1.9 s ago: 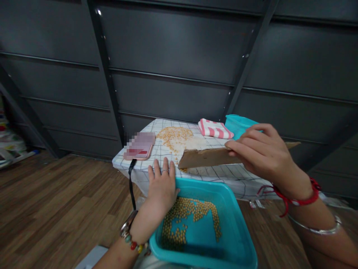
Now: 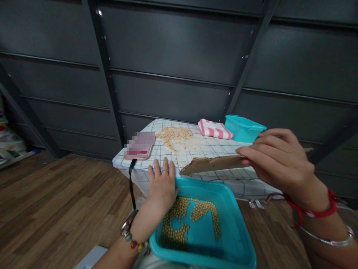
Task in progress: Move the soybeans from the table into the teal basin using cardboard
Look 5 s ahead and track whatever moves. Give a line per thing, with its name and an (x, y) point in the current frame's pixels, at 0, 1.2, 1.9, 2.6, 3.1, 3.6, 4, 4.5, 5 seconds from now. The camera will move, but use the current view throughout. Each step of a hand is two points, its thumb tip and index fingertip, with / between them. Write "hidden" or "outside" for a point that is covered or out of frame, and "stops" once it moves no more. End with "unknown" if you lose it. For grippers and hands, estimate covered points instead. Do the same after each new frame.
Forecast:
brown cardboard piece: (235, 161) (235, 161) (235, 159) (234, 163) (237, 160) (247, 164) (244, 163) stops
right hand: (241, 155)/(235, 158) (240, 154)/(238, 155) (239, 154)/(236, 155) (240, 157)/(237, 157) (244, 155)/(237, 156) (256, 157)/(249, 157) (251, 158)/(245, 158) (249, 155)/(244, 154) (246, 154)/(242, 154)

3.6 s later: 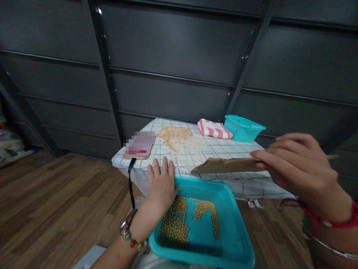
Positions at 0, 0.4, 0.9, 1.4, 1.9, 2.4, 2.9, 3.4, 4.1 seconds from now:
brown cardboard piece: (248, 164) (245, 163) (244, 163) (243, 162) (240, 162) (240, 163) (241, 160) (242, 162) (240, 167)
right hand: (257, 158)/(250, 157) (252, 158)/(246, 158) (250, 155)/(245, 155) (246, 155)/(242, 155) (245, 156)/(241, 155) (245, 158)/(240, 158) (245, 154)/(240, 155) (249, 155)/(243, 155) (250, 160)/(244, 161)

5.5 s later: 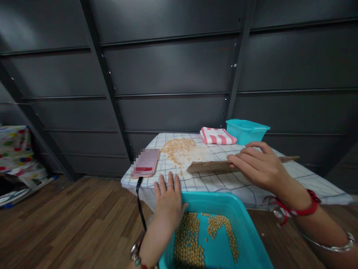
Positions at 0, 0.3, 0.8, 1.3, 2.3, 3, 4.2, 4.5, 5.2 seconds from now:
brown cardboard piece: (230, 166) (231, 171) (238, 162) (230, 154) (232, 137) (232, 140) (234, 142) (232, 143) (231, 145)
right hand: (233, 160)/(228, 161) (235, 167)/(230, 169) (242, 156)/(236, 158) (231, 148)/(229, 149) (237, 127)/(226, 125) (236, 130)/(226, 128) (237, 129)/(230, 131) (238, 131)/(230, 132) (236, 134)/(227, 134)

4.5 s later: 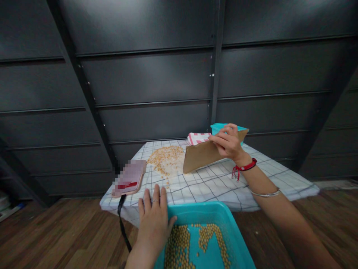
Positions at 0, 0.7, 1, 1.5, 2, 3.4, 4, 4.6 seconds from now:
brown cardboard piece: (210, 152) (208, 155) (207, 157) (209, 161) (213, 164) (203, 162) (198, 164) (181, 167)
left hand: (167, 214)/(162, 189) (166, 215)/(162, 190) (166, 214)/(162, 189) (165, 216)/(160, 190) (164, 217)/(160, 190) (163, 217)/(159, 190) (161, 218)/(158, 190) (160, 218)/(154, 191)
right hand: (213, 140)/(207, 141) (212, 143)/(204, 144) (212, 145)/(203, 146) (214, 149)/(205, 150) (217, 152)/(210, 153) (202, 157)/(201, 158) (198, 159)/(197, 161) (182, 162)/(182, 163)

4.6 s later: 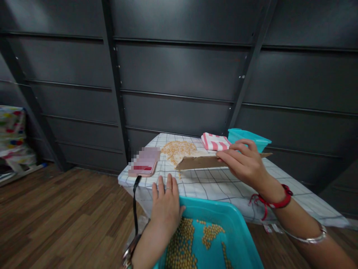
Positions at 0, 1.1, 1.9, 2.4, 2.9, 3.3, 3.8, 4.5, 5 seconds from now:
brown cardboard piece: (216, 161) (222, 172) (246, 188) (224, 171) (249, 185) (234, 170) (220, 168) (205, 152) (197, 153)
right hand: (219, 156)/(217, 157) (230, 167)/(220, 169) (259, 178)/(248, 176) (225, 168)/(222, 168) (261, 180)/(253, 180) (237, 168)/(234, 168) (218, 168)/(216, 167) (206, 149)/(203, 149) (199, 150)/(194, 152)

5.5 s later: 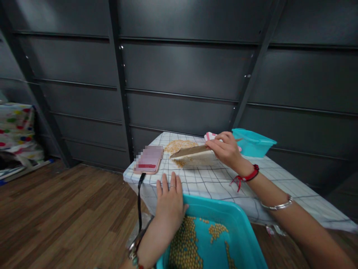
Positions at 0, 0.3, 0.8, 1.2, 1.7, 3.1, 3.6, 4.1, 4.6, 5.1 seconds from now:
brown cardboard piece: (204, 149) (201, 151) (214, 151) (208, 154) (207, 150) (219, 158) (216, 159) (226, 164) (216, 164) (223, 161)
right hand: (208, 145)/(204, 147) (207, 146)/(202, 149) (222, 146)/(217, 148) (216, 149)/(212, 151) (215, 146)/(210, 148) (228, 154)/(223, 156) (224, 156)/(218, 158) (237, 160)/(230, 160) (226, 160)/(220, 161) (232, 158)/(228, 159)

